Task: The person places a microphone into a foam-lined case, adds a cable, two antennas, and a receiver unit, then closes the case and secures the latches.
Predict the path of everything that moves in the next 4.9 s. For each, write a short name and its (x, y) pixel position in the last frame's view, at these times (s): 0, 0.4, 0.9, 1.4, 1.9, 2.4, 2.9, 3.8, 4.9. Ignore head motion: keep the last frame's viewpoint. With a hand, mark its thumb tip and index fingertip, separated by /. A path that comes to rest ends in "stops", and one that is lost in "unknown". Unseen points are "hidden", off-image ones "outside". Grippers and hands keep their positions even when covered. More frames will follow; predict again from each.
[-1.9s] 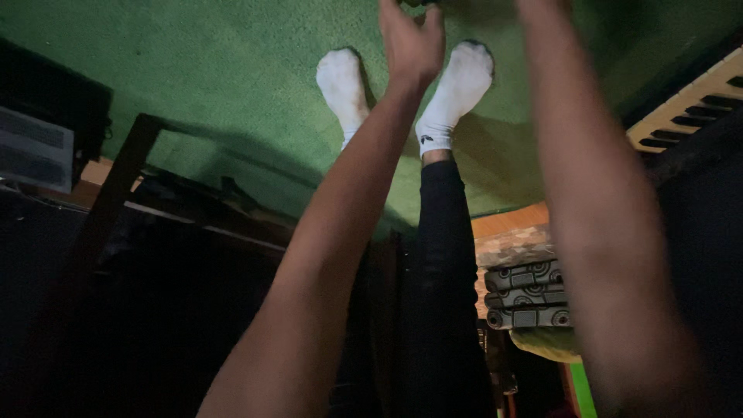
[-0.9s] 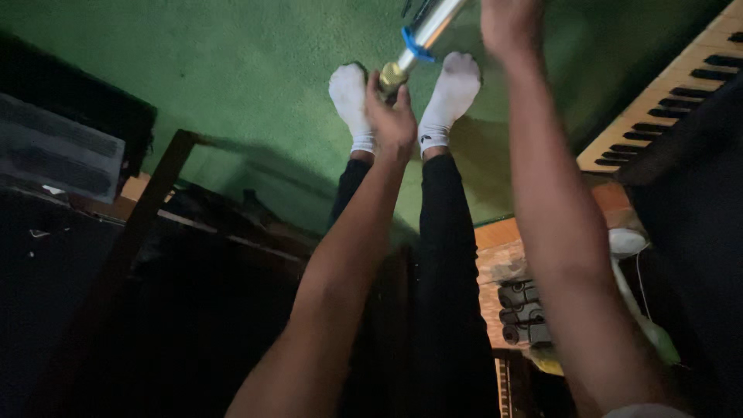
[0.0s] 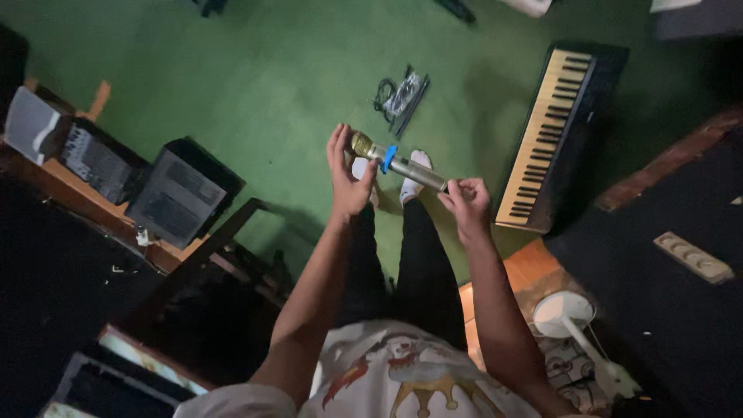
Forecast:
gold microphone with blue ring: (401, 165) (390, 194) (347, 206) (349, 224) (324, 284) (277, 355) outside outside outside
left hand: (372, 163)/(346, 126) (360, 214)/(274, 140) (361, 214)/(316, 160) (382, 250)/(320, 207) (335, 327)/(241, 288) (302, 377)/(276, 352) outside outside outside
right hand: (452, 183)/(459, 183) (435, 239)/(429, 214) (417, 265)/(402, 230) (389, 257)/(379, 233) (364, 287)/(351, 276) (309, 365)/(304, 353) outside outside outside

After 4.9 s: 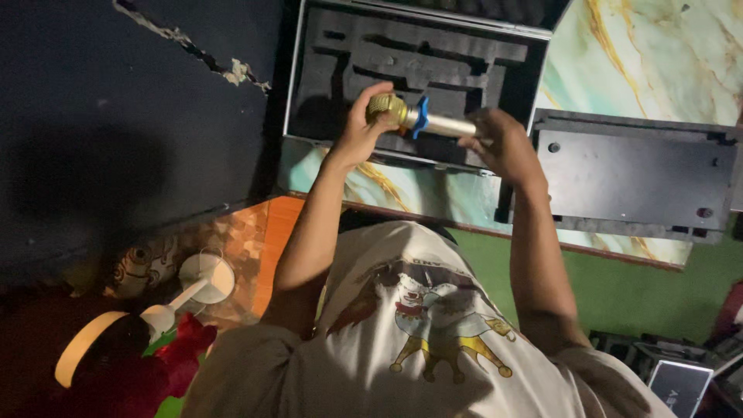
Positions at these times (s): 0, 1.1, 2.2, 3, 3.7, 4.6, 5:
gold microphone with blue ring: (430, 120) (425, 52) (435, 53) (415, 53) (415, 56) (423, 56) (421, 58)
left hand: (394, 114)/(390, 87) (391, 64)/(384, 32) (391, 82)/(374, 48) (375, 67)/(368, 31) (376, 55)/(367, 36) (386, 68)/(391, 34) (393, 69)/(396, 38)
right hand: (460, 144)/(473, 119) (452, 65)/(458, 39) (466, 64)/(469, 41) (446, 67)/(451, 50) (453, 68)/(453, 62) (393, 66)/(407, 32) (408, 73)/(417, 40)

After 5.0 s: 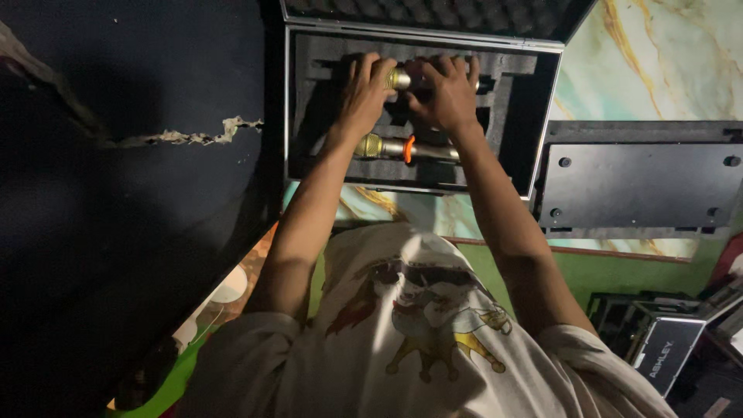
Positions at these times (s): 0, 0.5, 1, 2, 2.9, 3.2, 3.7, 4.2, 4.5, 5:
left hand: (392, 93)/(393, 62) (390, 93)/(391, 63) (398, 90)/(395, 79) (384, 73)/(385, 75) (392, 88)/(380, 61) (390, 85)/(376, 60) (386, 88)/(372, 66) (398, 142)/(394, 115) (399, 143)/(398, 125) (430, 189)/(432, 174)
right hand: (409, 98)/(417, 63) (404, 102)/(417, 58) (414, 115)/(423, 73) (427, 118)/(432, 73) (447, 86)/(443, 71) (453, 81)/(448, 76) (455, 89)/(450, 78) (451, 139)/(454, 116) (453, 151)/(456, 134) (439, 198)/(443, 183)

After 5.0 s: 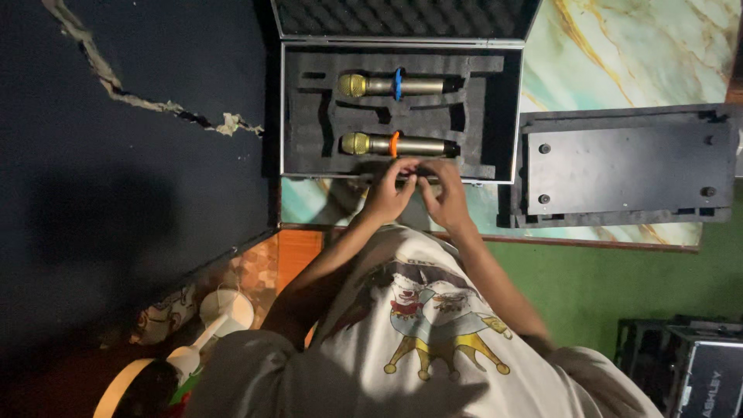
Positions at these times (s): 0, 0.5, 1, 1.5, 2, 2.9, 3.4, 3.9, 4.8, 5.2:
left hand: (415, 177)/(416, 163) (425, 210)/(424, 189) (428, 236)/(430, 217) (427, 275)/(438, 261) (431, 359)/(448, 357) outside outside (494, 400)/(500, 401) unknown
right hand: (422, 180)/(424, 165) (435, 208)/(432, 195) (440, 236)/(439, 222) (434, 276)/(441, 266) (434, 360)/(446, 359) outside outside (482, 396)/(481, 394) (462, 351)/(457, 349) (471, 352)/(466, 347)

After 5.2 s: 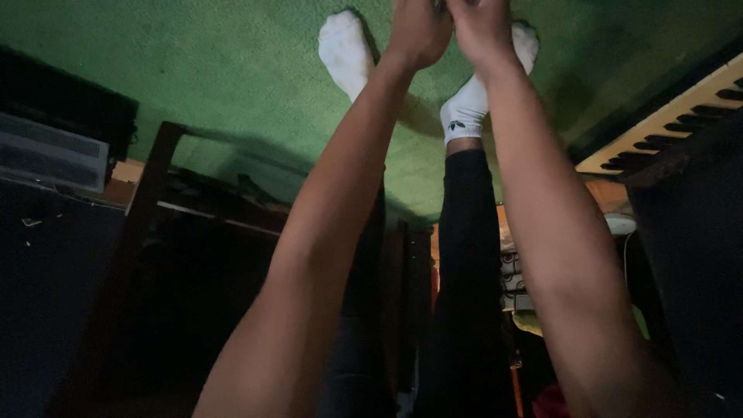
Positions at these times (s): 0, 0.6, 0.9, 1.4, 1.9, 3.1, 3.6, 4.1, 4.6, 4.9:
cable in clear plastic bag: hidden hidden (471, 85) hidden outside outside outside outside outside outside
left hand: (450, 1)/outside (446, 17)/(447, 12) (463, 164)/(454, 118) unknown

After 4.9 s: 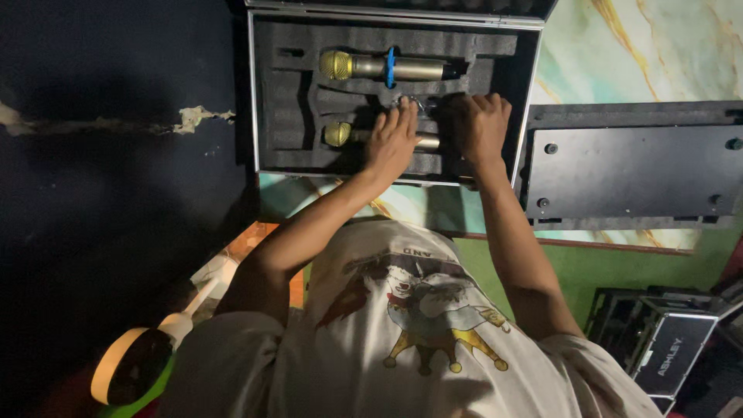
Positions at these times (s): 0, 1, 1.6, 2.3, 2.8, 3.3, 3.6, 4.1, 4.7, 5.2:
coiled black cable: (476, 321) (476, 321) (476, 321) (476, 321) hidden hidden hidden hidden (467, 315) (478, 343)
left hand: (416, 137)/(411, 103) (418, 134)/(416, 117) (416, 199)/(426, 185) (437, 378)/(450, 370) outside outside (469, 358)/(474, 356) unknown
right hand: (458, 110)/(454, 105) (422, 135)/(427, 107) (417, 223)/(426, 204) (441, 395)/(455, 393) outside outside (471, 361)/(476, 361) unknown

